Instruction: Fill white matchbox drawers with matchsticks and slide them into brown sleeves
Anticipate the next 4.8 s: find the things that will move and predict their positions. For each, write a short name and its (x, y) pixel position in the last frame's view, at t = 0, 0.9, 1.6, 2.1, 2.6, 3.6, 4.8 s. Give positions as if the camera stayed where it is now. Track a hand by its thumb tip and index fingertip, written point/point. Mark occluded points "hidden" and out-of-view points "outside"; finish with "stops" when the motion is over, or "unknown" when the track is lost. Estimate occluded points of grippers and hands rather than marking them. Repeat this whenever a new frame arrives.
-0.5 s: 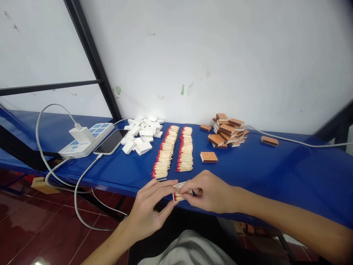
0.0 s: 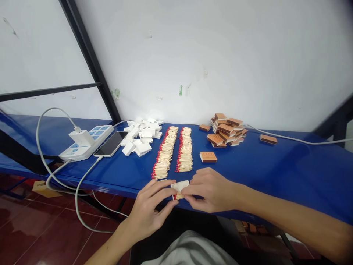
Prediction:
white matchbox drawer: (180, 190) (184, 194) stops
right hand: (187, 195)/(186, 198) (189, 174)/(183, 173) (189, 176)/(182, 177) (189, 175)/(188, 179) (189, 173)/(187, 174) (189, 174)/(188, 177) (190, 174)/(190, 177)

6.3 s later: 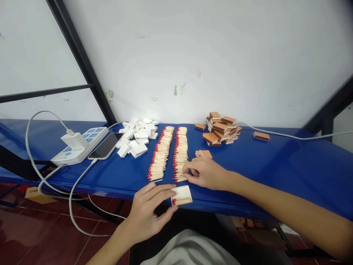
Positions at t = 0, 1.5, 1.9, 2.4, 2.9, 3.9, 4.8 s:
right hand: (185, 174)/(185, 177) (190, 174)/(194, 172) (190, 176)/(191, 179) (185, 175)/(184, 178) (181, 174)/(183, 177) (183, 174)/(195, 176) (184, 177)/(194, 176)

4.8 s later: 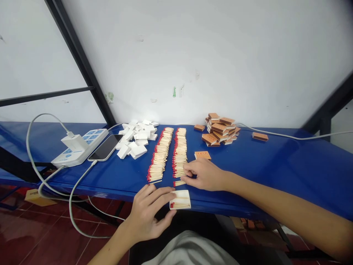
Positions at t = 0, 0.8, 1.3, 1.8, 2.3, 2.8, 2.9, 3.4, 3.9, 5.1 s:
right hand: (183, 177)/(194, 177) (186, 182)/(187, 185) (186, 179)/(181, 183) (187, 179)/(178, 181) (186, 180)/(180, 183) (187, 180)/(178, 181) (187, 179)/(178, 180) (187, 178)/(181, 181) (184, 174)/(184, 177) (186, 177)/(184, 182)

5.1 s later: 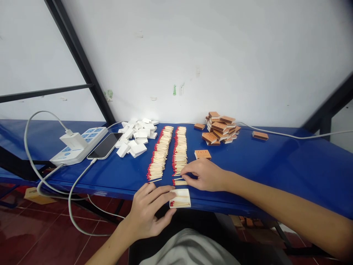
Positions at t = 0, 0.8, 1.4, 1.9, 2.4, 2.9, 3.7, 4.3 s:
right hand: (186, 176)/(184, 181) (186, 178)/(182, 181) (186, 176)/(183, 180) (186, 177)/(180, 179) (186, 175)/(182, 177) (185, 179)/(178, 178) (186, 178)/(186, 183) (187, 174)/(186, 179)

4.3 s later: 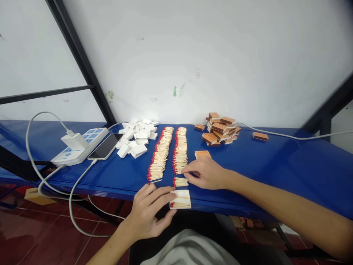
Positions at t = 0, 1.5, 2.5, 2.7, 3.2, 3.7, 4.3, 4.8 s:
right hand: (187, 175)/(186, 180) (186, 177)/(182, 181) (183, 184)/(189, 180) (183, 181)/(189, 180) (183, 178)/(191, 179) (182, 177)/(190, 178) (182, 176)/(186, 177) (180, 187)/(179, 179)

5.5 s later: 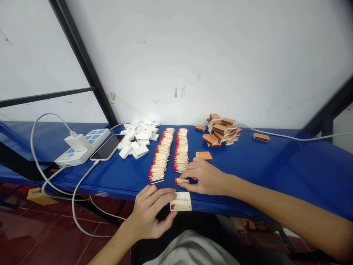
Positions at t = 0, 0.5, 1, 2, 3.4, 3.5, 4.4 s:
white matchbox drawer: (181, 202) (181, 201) (181, 201) (181, 201) (178, 194) stops
small bunch of red-tipped matchsticks: (182, 181) (182, 181) (182, 180) (183, 181) (178, 194) stops
right hand: (181, 184)/(182, 185) (180, 183)/(181, 182) (181, 183)/(181, 184) (181, 183)/(182, 184) (179, 196)/(178, 197) (179, 197)/(178, 197) (188, 189)/(195, 190)

